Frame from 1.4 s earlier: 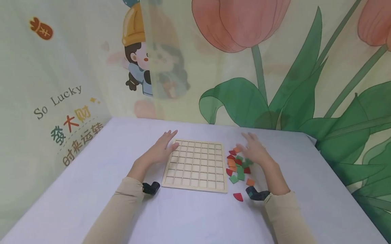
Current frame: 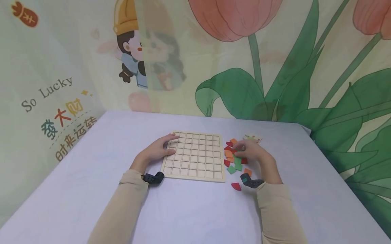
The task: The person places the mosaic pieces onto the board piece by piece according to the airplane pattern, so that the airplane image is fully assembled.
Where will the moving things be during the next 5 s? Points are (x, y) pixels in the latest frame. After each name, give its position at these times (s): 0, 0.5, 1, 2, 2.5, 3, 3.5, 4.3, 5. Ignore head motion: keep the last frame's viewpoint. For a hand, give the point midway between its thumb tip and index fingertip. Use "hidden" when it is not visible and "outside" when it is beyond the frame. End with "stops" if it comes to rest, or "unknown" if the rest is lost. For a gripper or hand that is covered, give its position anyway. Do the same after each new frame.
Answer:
red quarter-circle tile: (236, 149) (233, 149) (220, 137) (217, 142) (216, 142) (215, 141) (217, 139) (217, 142) (216, 147)
right hand: (233, 153) (231, 151) (220, 137) (218, 140) (216, 142) (216, 141) (215, 138) (215, 142) (215, 149)

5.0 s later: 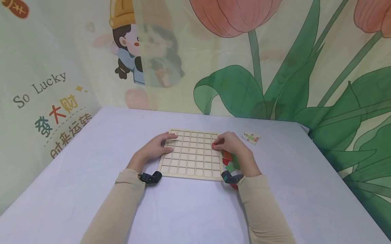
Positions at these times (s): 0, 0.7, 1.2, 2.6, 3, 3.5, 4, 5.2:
orange square tile: hidden hidden hidden (226, 152) (226, 152) (221, 149) (215, 153) (215, 153)
right hand: (213, 147) (215, 148) (214, 149) (226, 155) (226, 154) (220, 152) (215, 155) (215, 154)

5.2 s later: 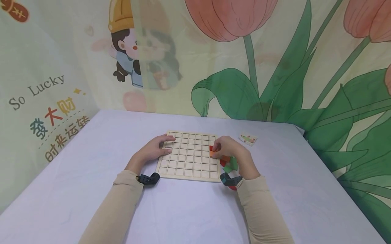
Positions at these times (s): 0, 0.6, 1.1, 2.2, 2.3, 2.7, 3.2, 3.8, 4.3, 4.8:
red quarter-circle tile: (223, 163) (223, 163) (223, 163) (223, 161) (222, 159) (217, 153) (218, 150) (220, 152) (216, 151) (216, 153)
right hand: (212, 156) (212, 155) (215, 157) (222, 162) (222, 161) (216, 155) (216, 151) (216, 150) (216, 154) (215, 155)

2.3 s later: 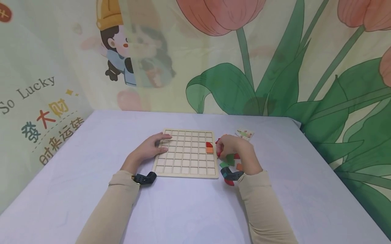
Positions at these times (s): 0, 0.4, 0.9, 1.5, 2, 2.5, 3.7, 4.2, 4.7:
red quarter-circle tile: (219, 155) (213, 150) (214, 146) (216, 148) (213, 148) (212, 150) (209, 156) stops
right hand: (219, 158) (212, 152) (212, 148) (212, 147) (212, 151) (211, 152) (210, 157) stops

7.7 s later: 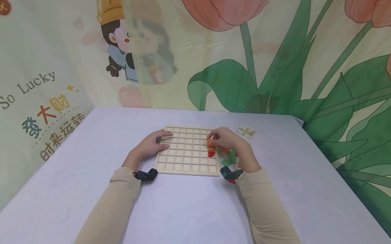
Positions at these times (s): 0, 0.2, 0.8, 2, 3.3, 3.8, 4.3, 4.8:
orange square tile: (210, 142) (209, 144) (208, 147) (204, 153) stops
right hand: (207, 142) (206, 145) (205, 148) (203, 154) (204, 155) (209, 146) (223, 140) (229, 141)

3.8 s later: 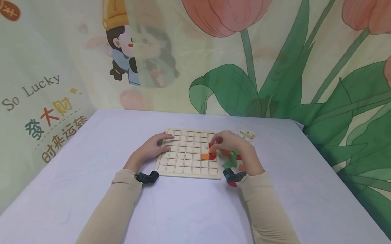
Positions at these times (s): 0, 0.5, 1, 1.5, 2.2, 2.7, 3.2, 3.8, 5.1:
orange square tile: hidden (222, 147) (222, 147) (222, 147) (222, 147) (222, 147) (212, 141) (205, 149) (204, 151)
right hand: (210, 149) (224, 143) (230, 144) (230, 144) (222, 148) (221, 149) (209, 141) (203, 147) (204, 152)

